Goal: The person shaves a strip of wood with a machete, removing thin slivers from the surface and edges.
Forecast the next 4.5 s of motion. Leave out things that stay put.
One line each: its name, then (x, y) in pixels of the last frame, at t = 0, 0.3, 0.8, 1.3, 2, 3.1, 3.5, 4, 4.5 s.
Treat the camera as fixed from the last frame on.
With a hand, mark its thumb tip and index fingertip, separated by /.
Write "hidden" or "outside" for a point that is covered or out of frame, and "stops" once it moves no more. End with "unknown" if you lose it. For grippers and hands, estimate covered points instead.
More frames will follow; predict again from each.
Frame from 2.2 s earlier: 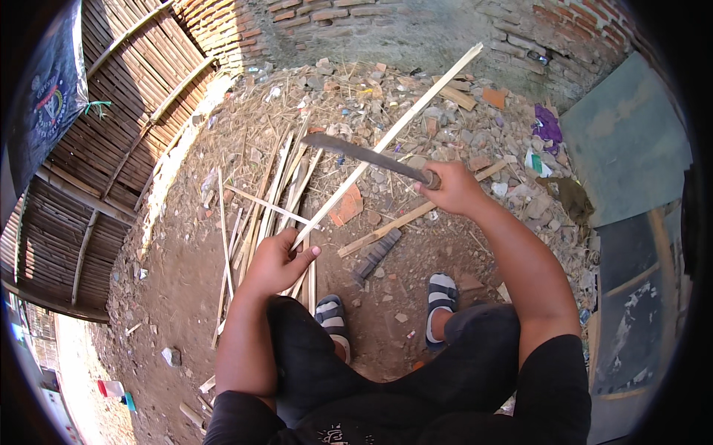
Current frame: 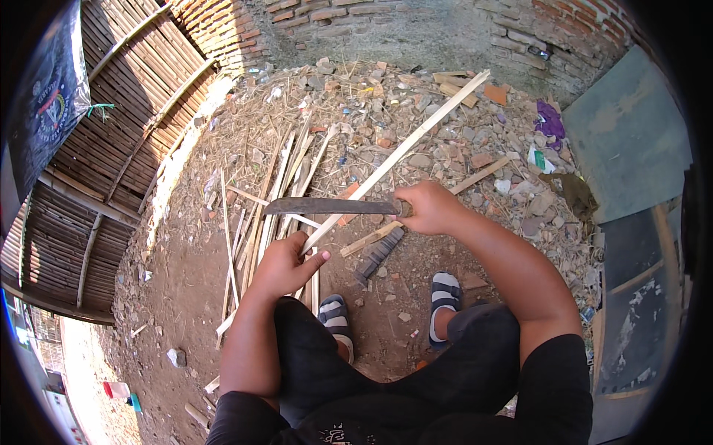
machete: (340, 207) (399, 137) (342, 204) (395, 138) (404, 132) (556, 267) (569, 269) (583, 275) (621, 293)
pale wood strip: (359, 192) (353, 197) (355, 192) (354, 195) (356, 199) (215, 385) (240, 429) (239, 421) (239, 421)
left hand: (326, 256)/(304, 257) (324, 256)/(301, 259) (327, 254)/(305, 257) (327, 254)/(304, 257) (327, 255)/(304, 257) (243, 424)/(245, 429) outside (277, 384)/(257, 382) (284, 356)/(274, 353)
right hand: (396, 218)/(399, 203) (426, 182)/(437, 170) (401, 216)/(401, 197) (428, 184)/(438, 171) (430, 178)/(440, 164) (540, 306)/(546, 309) (548, 296)/(553, 303) (563, 297)/(565, 304) (591, 308)/(592, 321)

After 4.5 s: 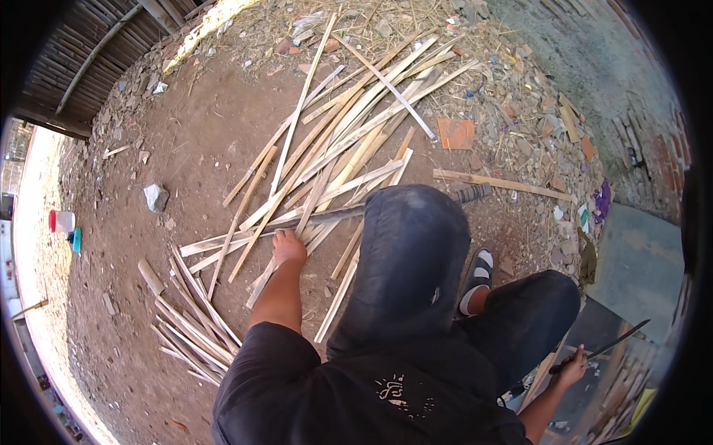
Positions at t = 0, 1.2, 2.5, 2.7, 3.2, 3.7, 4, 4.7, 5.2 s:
machete: (604, 348) (613, 186) (612, 158) (620, 142) (576, 160) (562, 163) (534, 171) (562, 161) (635, 199)
long pale wood strip: (354, 137) (362, 132) (198, 35) (469, 4) (586, 142) (588, 177) (593, 175) (604, 182) (601, 202)
left hand: (301, 241)/(289, 233) (323, 178)/(314, 175) (168, 268)/(180, 279) (345, 127)/(340, 172) (532, 167)/(505, 171) (534, 191)/(510, 182) (534, 190)/(516, 180) (524, 183)/(508, 175) (523, 197)/(501, 186)
right hand: (584, 344)/(578, 353) (583, 224)/(586, 230) (588, 207)/(588, 203) (598, 202)/(597, 199) (572, 216)/(574, 211) (567, 215)/(575, 208) (558, 216)/(567, 207) (574, 212)/(581, 207) (607, 207)/(601, 209)

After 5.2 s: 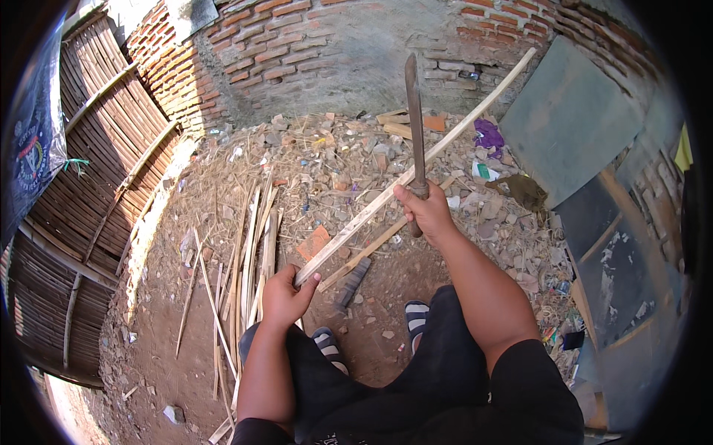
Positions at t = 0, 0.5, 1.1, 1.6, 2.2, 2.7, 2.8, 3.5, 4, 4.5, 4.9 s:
machete: (417, 139) (406, 145) (361, 163) (349, 188) (371, 162) (366, 166) (377, 162) (321, 236) (326, 227) (333, 213) (375, 160)
long pale wood strip: (396, 188) (394, 188) (355, 184) (363, 189) stops
left hand: (317, 276)/(300, 285) (316, 270)/(302, 271) (296, 266)/(283, 273) (306, 269)/(290, 281) (308, 271)/(291, 282) (299, 267)/(283, 274) (300, 267)/(284, 272) (300, 266)/(285, 270) (307, 270)/(291, 277) (314, 273)/(295, 283) (314, 274)/(294, 282)
right hand: (395, 189)/(401, 192) (377, 205)/(386, 208) (387, 211)/(400, 201) (386, 224)/(394, 211) (394, 211)/(404, 198) (395, 213)/(404, 202) (396, 210)/(406, 200) (378, 239)/(383, 224) (380, 239)/(381, 223) (381, 235)/(387, 220) (397, 211)/(405, 196)

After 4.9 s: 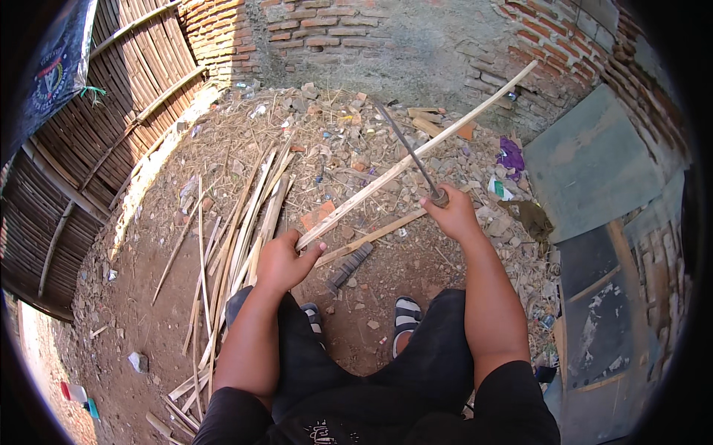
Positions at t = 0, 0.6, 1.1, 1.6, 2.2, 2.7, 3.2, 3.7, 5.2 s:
machete: (409, 149) (404, 150) (396, 153) (338, 210) (327, 224) (322, 226) (335, 202) (374, 166) (322, 230)
left hand: (323, 247)/(299, 251) (330, 257)/(311, 257) (329, 253)/(311, 249) (329, 252)/(308, 249) (330, 250)/(308, 247) (335, 254)/(314, 244) (343, 257)/(320, 249) (344, 258)/(319, 251) (334, 255)/(311, 249)
right hand: (419, 204)/(428, 192) (417, 202)/(428, 196) (416, 202)/(428, 200) (395, 226)/(404, 214) (389, 234)/(395, 220) (380, 240)/(384, 225) (380, 235)/(386, 223) (399, 217)/(409, 203) (387, 239)/(391, 225)

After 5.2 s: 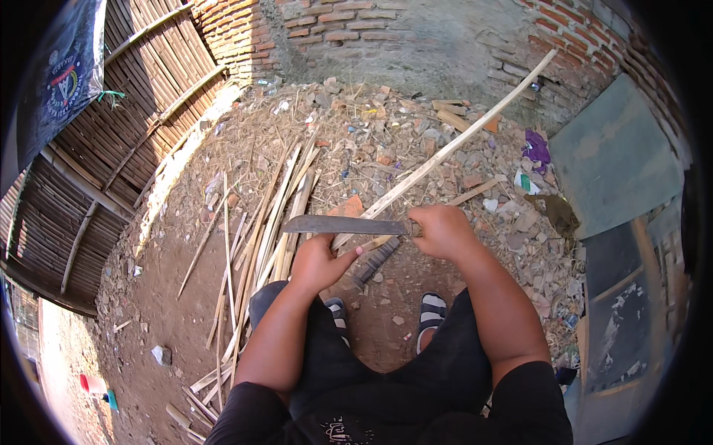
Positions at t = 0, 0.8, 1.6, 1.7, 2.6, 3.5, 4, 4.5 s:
machete: (351, 226) (405, 161) (407, 158) (396, 168) (360, 217) (419, 149) (423, 148) (397, 168)
long pale wood strip: (413, 178) (411, 171) (409, 174) (410, 174) (411, 179) (408, 166) stops
left hand: (363, 250)/(340, 244) (355, 244)/(332, 243) (355, 240)/(332, 238) (355, 240)/(332, 239) (356, 243)/(334, 241) (353, 242)/(332, 241) (346, 236)/(325, 234) (343, 232)/(322, 235)
right hand: (416, 234)/(420, 221) (437, 203)/(447, 191) (435, 206)/(444, 198) (430, 212)/(438, 202) (415, 234)/(421, 219) (441, 201)/(452, 191) (446, 199)/(457, 191) (439, 209)/(447, 196)

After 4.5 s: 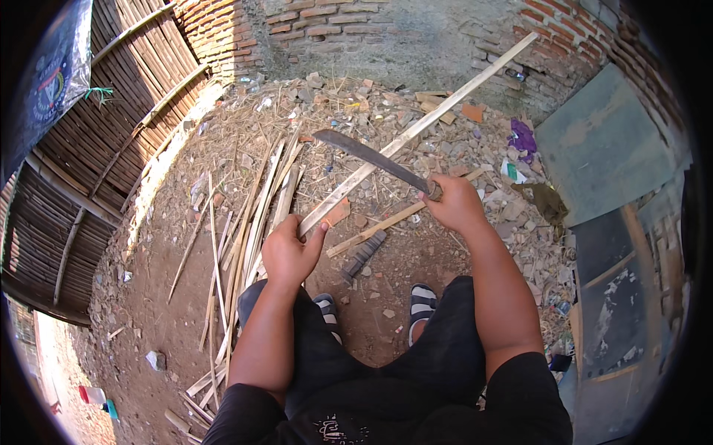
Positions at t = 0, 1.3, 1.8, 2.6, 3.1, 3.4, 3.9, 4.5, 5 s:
machete: (378, 160) (363, 158) (341, 168) (331, 196) (331, 195) (368, 167) (352, 181) (325, 218) (314, 265)
long pale wood strip: (385, 154) (343, 104) (268, 121) (338, 148) (338, 153) (359, 184) (349, 192) (341, 205) (345, 210)
left hand: (325, 227)/(304, 231) (269, 220)/(255, 223) (213, 308)/(214, 318) (259, 319)/(258, 321) (266, 335)/(262, 338) (270, 341)/(264, 342) (264, 344)/(259, 346) stops
right hand: (422, 200)/(430, 187) (406, 199)/(416, 185) (395, 208)/(399, 192) (391, 218)/(398, 201) (393, 221)/(399, 202) (407, 214)/(414, 198) (397, 236)/(400, 218) (388, 240)/(395, 224) (382, 256)/(385, 241)

